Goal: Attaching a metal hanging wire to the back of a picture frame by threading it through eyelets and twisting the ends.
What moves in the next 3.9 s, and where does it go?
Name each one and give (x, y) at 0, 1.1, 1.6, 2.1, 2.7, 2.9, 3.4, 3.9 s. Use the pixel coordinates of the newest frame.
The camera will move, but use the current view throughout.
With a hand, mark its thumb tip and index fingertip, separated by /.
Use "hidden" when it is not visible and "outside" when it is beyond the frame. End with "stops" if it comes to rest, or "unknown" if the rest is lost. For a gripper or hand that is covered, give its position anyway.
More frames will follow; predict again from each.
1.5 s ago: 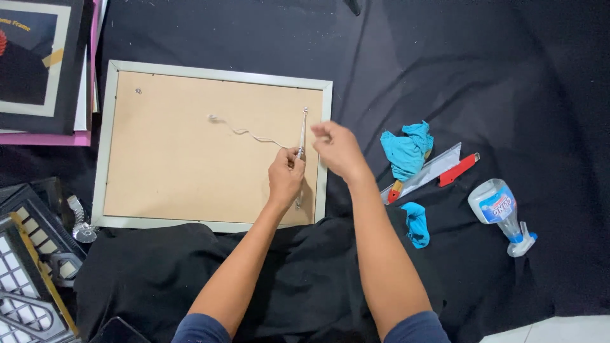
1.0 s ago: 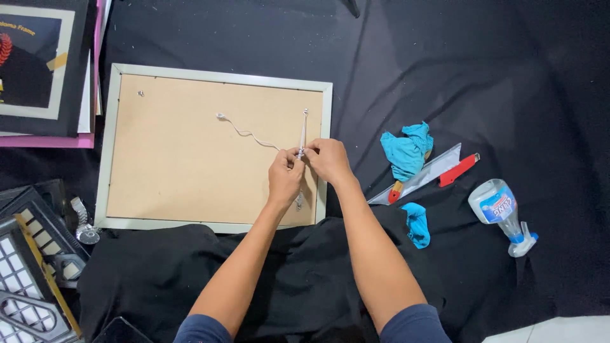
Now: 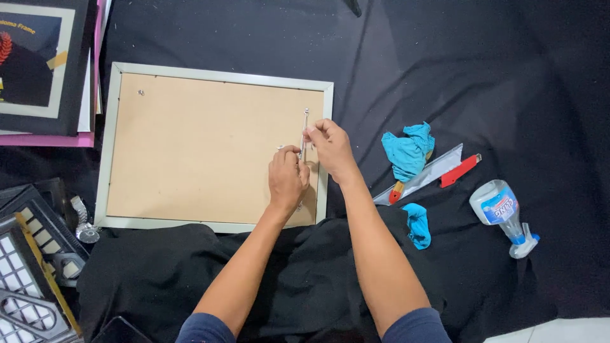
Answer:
right hand: (309, 128)/(304, 132) (309, 156)/(307, 143) (309, 151)/(307, 151) (317, 122)/(311, 130) (313, 126)/(309, 104) (316, 149)/(311, 141) (310, 150)/(306, 145) (318, 142)/(314, 147)

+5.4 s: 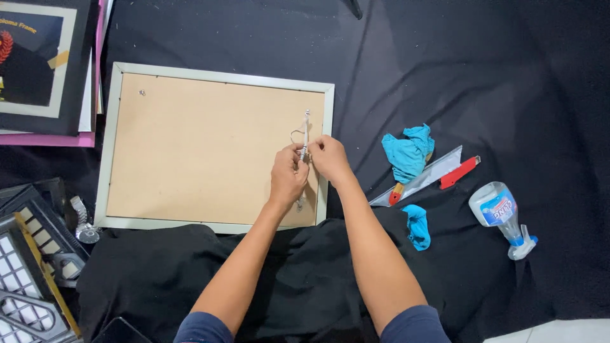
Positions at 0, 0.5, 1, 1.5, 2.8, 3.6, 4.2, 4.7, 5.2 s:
right hand: (311, 146)/(312, 149) (307, 141)/(307, 146) (310, 143)/(309, 151) (301, 134)/(301, 142) (313, 147)/(310, 152) (302, 125)/(298, 128) (309, 143)/(306, 145) (306, 144)/(308, 142) (307, 142)/(315, 134)

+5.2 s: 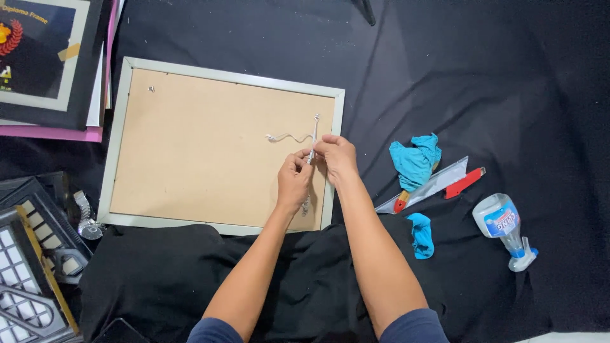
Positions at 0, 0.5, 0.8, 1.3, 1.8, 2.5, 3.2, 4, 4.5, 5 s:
white hanging wire: (312, 154) (310, 155) (312, 152) (314, 134) (313, 154) stops
right hand: (314, 146)/(323, 138) (311, 140)/(323, 135) (310, 148)/(314, 140) (301, 141)/(298, 126) (320, 141)/(320, 130) (323, 154)/(320, 150) (311, 144)/(314, 145) (318, 140)/(316, 137) (312, 141)/(317, 140) (308, 143)/(309, 138)

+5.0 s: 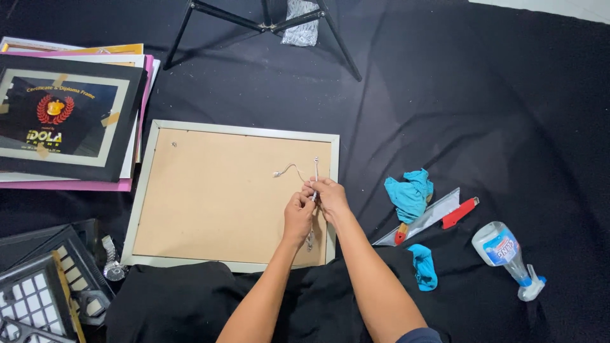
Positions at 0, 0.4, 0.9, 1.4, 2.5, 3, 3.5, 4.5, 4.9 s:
right hand: (309, 183)/(310, 178) (312, 182)/(316, 177) (314, 182)/(321, 178) (316, 186)/(315, 182) (323, 171)/(326, 164) (320, 185)/(320, 184) (311, 185)/(310, 183) (318, 180)/(319, 174) (316, 179)/(318, 175)

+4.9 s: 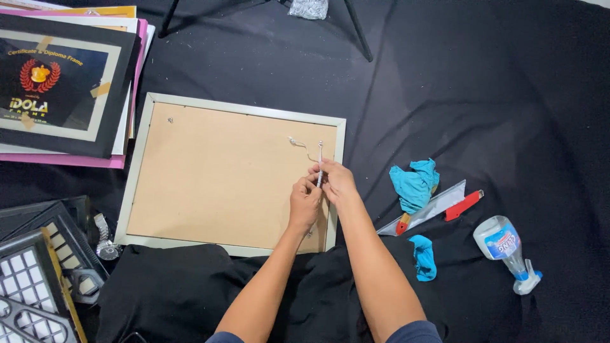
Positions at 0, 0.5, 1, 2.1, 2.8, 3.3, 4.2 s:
right hand: (318, 164)/(321, 160) (317, 170)/(317, 168) (318, 170)/(320, 163) (320, 169)/(320, 165) (327, 172)/(328, 166) (321, 171)/(323, 166) (325, 162)/(329, 155)

